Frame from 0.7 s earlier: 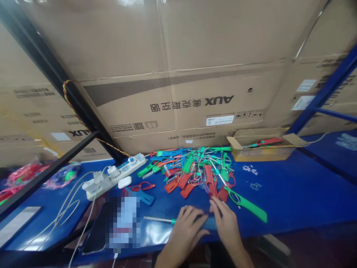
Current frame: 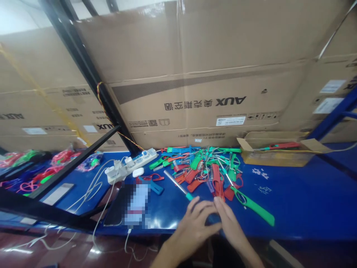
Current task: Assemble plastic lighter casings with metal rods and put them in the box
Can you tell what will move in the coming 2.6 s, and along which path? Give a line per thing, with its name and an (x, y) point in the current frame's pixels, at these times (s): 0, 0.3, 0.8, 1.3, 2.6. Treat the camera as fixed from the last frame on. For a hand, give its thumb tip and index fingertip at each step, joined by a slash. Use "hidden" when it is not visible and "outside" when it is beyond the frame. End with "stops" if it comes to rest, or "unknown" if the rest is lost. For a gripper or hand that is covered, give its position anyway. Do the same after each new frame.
blue lighter with metal rod: (198, 205) (196, 190) (203, 189) (188, 212) (185, 202)
small purple-handled screwdriver: (210, 186) (210, 186) (201, 188) (192, 191) (197, 188)
left hand: (216, 226)/(221, 221) (193, 200)/(192, 188) (194, 198)/(196, 197) (189, 189)/(190, 190) (195, 194)/(196, 192)
right hand: (213, 201)/(212, 202) (201, 195)/(207, 202) (204, 189)/(199, 198) (193, 204)/(193, 208) (193, 199)/(192, 202)

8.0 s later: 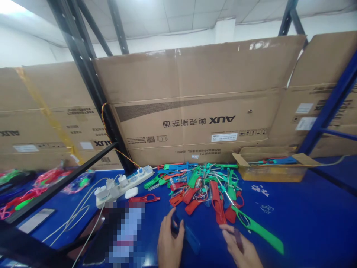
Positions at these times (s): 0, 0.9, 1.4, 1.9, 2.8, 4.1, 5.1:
blue plastic casing half: (189, 235) (205, 229) (203, 225) (200, 230) stops
metal rod with teal collar and wires: hidden hidden hidden (184, 162) (161, 222) (165, 215) (161, 217)
small purple-handled screwdriver: (239, 240) (217, 240) (216, 234) (220, 231) (186, 264) (196, 256) (199, 241)
left hand: (181, 219)/(174, 208) (206, 173)/(203, 175) unknown
right hand: (222, 231)/(216, 228) (212, 239)/(207, 224) (217, 236)/(209, 227) (217, 230)/(212, 227) outside/(171, 240) (187, 257)/(186, 258) (191, 245)/(189, 234)

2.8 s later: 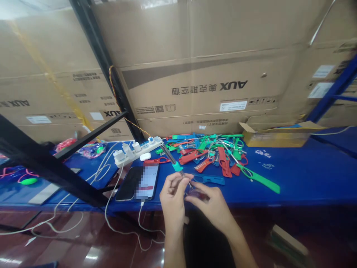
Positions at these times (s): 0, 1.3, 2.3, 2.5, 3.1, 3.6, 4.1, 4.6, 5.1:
metal rod with teal collar and wires: (177, 167) (179, 165) (176, 166) (169, 169) (154, 179) (150, 182) (158, 179) stops
small purple-handled screwdriver: (200, 195) (207, 192) (209, 183) (226, 180) (205, 186) (201, 190) (218, 184) (224, 186) (219, 188)
left hand: (185, 177)/(182, 177) (192, 171)/(186, 166) (190, 170)/(181, 166) (182, 170)/(173, 167) (167, 176)/(160, 174) (161, 178)/(156, 178) (171, 174)/(163, 174) stops
right hand: (186, 199)/(185, 182) (199, 192)/(198, 195) (203, 185)/(199, 180) (214, 182)/(212, 171) (198, 188)/(192, 183) (192, 190)/(196, 170) (207, 183)/(207, 181) (212, 178)/(209, 181) (209, 177)/(204, 183)

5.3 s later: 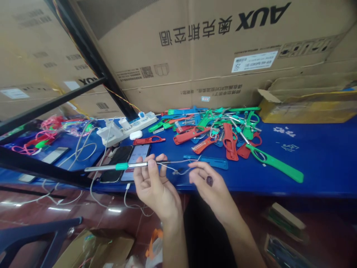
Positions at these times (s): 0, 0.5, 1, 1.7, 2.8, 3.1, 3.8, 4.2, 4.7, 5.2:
metal rod with teal collar and wires: (130, 166) (115, 175) (115, 174) (121, 171) (156, 150) (159, 149) (159, 149) (157, 150) (148, 152) (148, 151)
small purple-handled screwdriver: (209, 181) (190, 189) (189, 189) (208, 181) (216, 183) (216, 184) (218, 181) (217, 181) (215, 182) (222, 180)
left hand: (152, 161)/(143, 159) (139, 166)/(129, 165) (136, 168)/(127, 166) (144, 164)/(135, 162) (172, 154)/(164, 147) (174, 154)/(169, 146) (177, 156)/(167, 144) (181, 157)/(166, 145) (173, 156)/(155, 146) (174, 154)/(157, 144)
right hand: (191, 171)/(188, 167) (173, 181)/(174, 163) (170, 185)/(168, 187) (191, 172)/(184, 173) (197, 175)/(198, 186) (197, 176)/(199, 187) (199, 172)/(200, 183) (200, 172)/(194, 178) (196, 174)/(191, 175) (203, 169)/(197, 161)

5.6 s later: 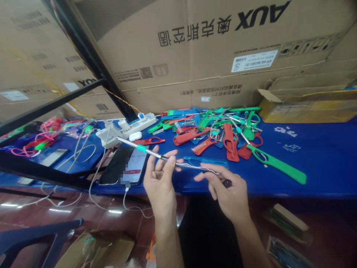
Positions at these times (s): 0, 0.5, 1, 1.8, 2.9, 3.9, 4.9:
metal rod with teal collar and wires: (150, 152) (150, 152) (152, 156) (174, 158) (178, 160) (181, 170) (185, 178)
small purple-handled screwdriver: (226, 183) (226, 183) (226, 183) (231, 186) (234, 189) (230, 189) (229, 189)
left hand: (175, 155)/(157, 145) (175, 154)/(162, 146) (162, 156)/(168, 151) (189, 160)/(194, 157) (196, 166)/(194, 157) (199, 170)/(208, 174) (203, 176)/(214, 171)
right hand: (205, 171)/(198, 165) (204, 171)/(200, 169) (207, 169)/(199, 166) (210, 171)/(203, 164) (213, 171)/(205, 161) (208, 177)/(205, 185) (211, 174)/(205, 179)

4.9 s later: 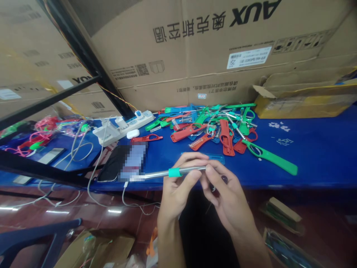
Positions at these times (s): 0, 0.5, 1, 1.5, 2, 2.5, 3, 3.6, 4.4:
blue plastic casing half: (204, 158) (204, 158) (204, 158) (200, 157) (196, 155) (196, 156) (197, 155) (198, 154) (188, 156)
metal rod with teal collar and wires: (181, 171) (195, 155) (194, 169) (170, 159) (170, 159) (169, 159) (168, 158) (167, 157) (163, 157)
small purple-handled screwdriver: (223, 179) (237, 177) (237, 178) (224, 164) (217, 163) (216, 164) (216, 168) (214, 176) (201, 162)
left hand: (198, 168)/(209, 163) (191, 159)/(138, 147) (199, 173)/(209, 157) (183, 157)/(187, 151) (184, 157)/(187, 150) (184, 157)/(186, 154) (184, 157)/(183, 157) (181, 158)/(180, 157) (183, 162)/(182, 163)
right hand: (206, 166)/(201, 172) (215, 160)/(210, 158) (217, 164)/(205, 163) (204, 161)/(204, 149) (203, 159)/(200, 151) (202, 160)/(202, 158) (204, 165)/(200, 164) (199, 179)/(198, 177) (189, 158)/(188, 160)

